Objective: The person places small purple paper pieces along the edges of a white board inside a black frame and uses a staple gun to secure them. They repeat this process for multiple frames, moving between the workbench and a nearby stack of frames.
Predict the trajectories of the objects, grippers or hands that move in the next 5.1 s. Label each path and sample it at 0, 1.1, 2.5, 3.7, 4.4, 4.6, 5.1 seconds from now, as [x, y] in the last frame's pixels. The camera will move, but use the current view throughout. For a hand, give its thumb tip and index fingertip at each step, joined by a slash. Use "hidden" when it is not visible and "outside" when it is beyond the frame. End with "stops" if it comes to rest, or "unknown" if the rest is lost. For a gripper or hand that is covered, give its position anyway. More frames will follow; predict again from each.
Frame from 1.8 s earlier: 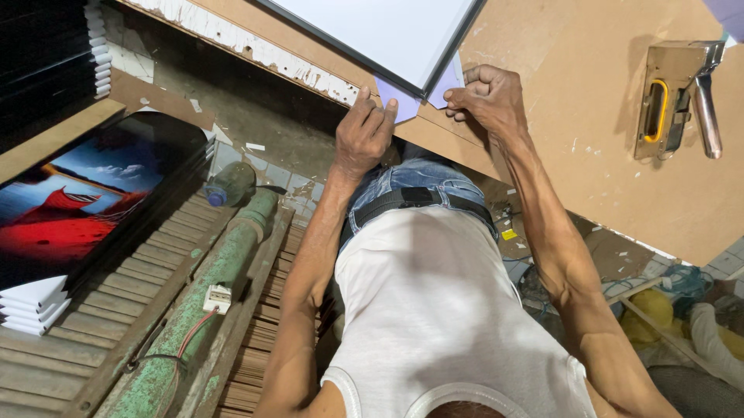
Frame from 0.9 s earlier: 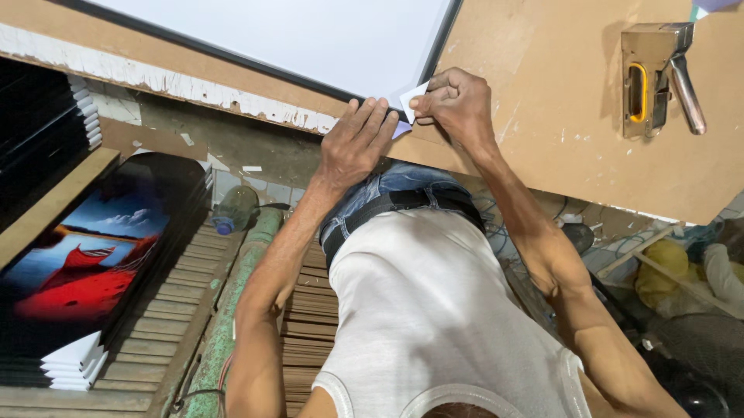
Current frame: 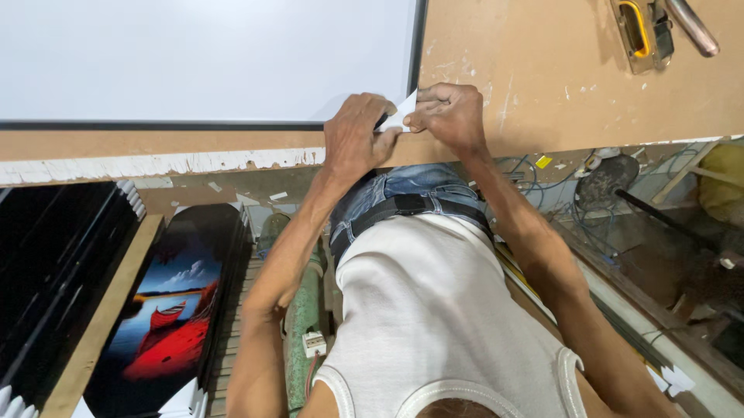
metal staple gun with yellow grip: [651, 26] [624, 45] [447, 162] [528, 94] [619, 168] [632, 194] [653, 161]
purple and white paper corner piece: [399, 117] [402, 122] [409, 138] [410, 121] [414, 127] stops
left hand: [397, 132]/[397, 108] [399, 149]/[401, 129] [400, 138]/[417, 130] [402, 135]/[421, 104] [475, 170]/[509, 126] [487, 178]/[521, 136] [570, 148]/[580, 128]
right hand: [411, 116]/[414, 101] [611, 87]/[637, 51] [459, 201]/[457, 164] [524, 118]/[537, 110] [560, 165]/[556, 142] [562, 177]/[562, 158] [552, 157]/[539, 158]

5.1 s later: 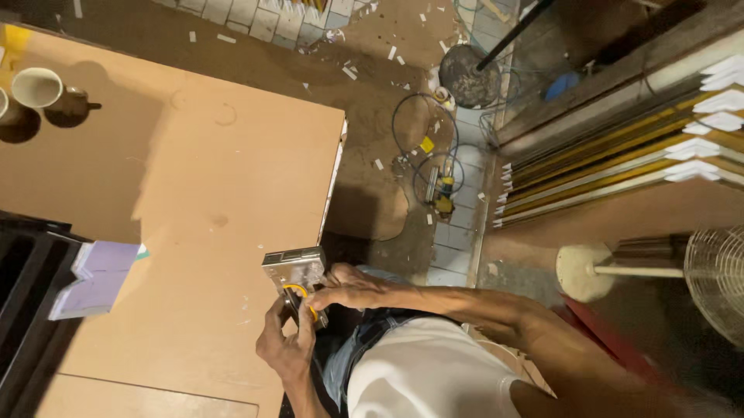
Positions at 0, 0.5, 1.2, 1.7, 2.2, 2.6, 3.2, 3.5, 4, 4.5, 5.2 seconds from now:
metal staple gun with yellow grip: [299, 281] [303, 262] [301, 234] [298, 224] [322, 254] [328, 256] [327, 267] [330, 263] [292, 225] [245, 272] [220, 274]
left hand: [302, 303]/[285, 295] [303, 279]/[290, 274] [282, 280]/[292, 257] [317, 300]/[282, 292] [309, 309]/[325, 305] [318, 317]/[328, 307] [323, 330]/[336, 320] [323, 333]/[333, 324] [279, 362]/[289, 342] [252, 311]/[250, 302] [200, 275]/[186, 278]
right hand: [315, 306]/[325, 299] [321, 284]/[311, 274] [312, 232]/[306, 231] [310, 209]/[297, 219] [348, 250]/[331, 211] [348, 260]/[339, 242] [353, 272]/[340, 256] [353, 263]/[335, 246] [311, 226]/[304, 217] [267, 257]/[266, 251] [372, 177]/[366, 175]

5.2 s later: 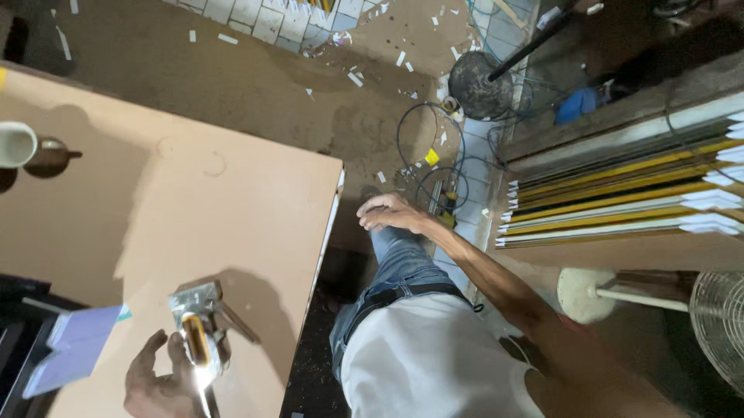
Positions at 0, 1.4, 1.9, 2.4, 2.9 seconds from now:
left hand: [181, 335]/[166, 336] [284, 173]/[276, 174] [159, 67]/[170, 75] [111, 67]/[122, 69] [32, 102]/[31, 103]
right hand: [366, 221]/[361, 216] [272, 8]/[274, 17] outside outside outside

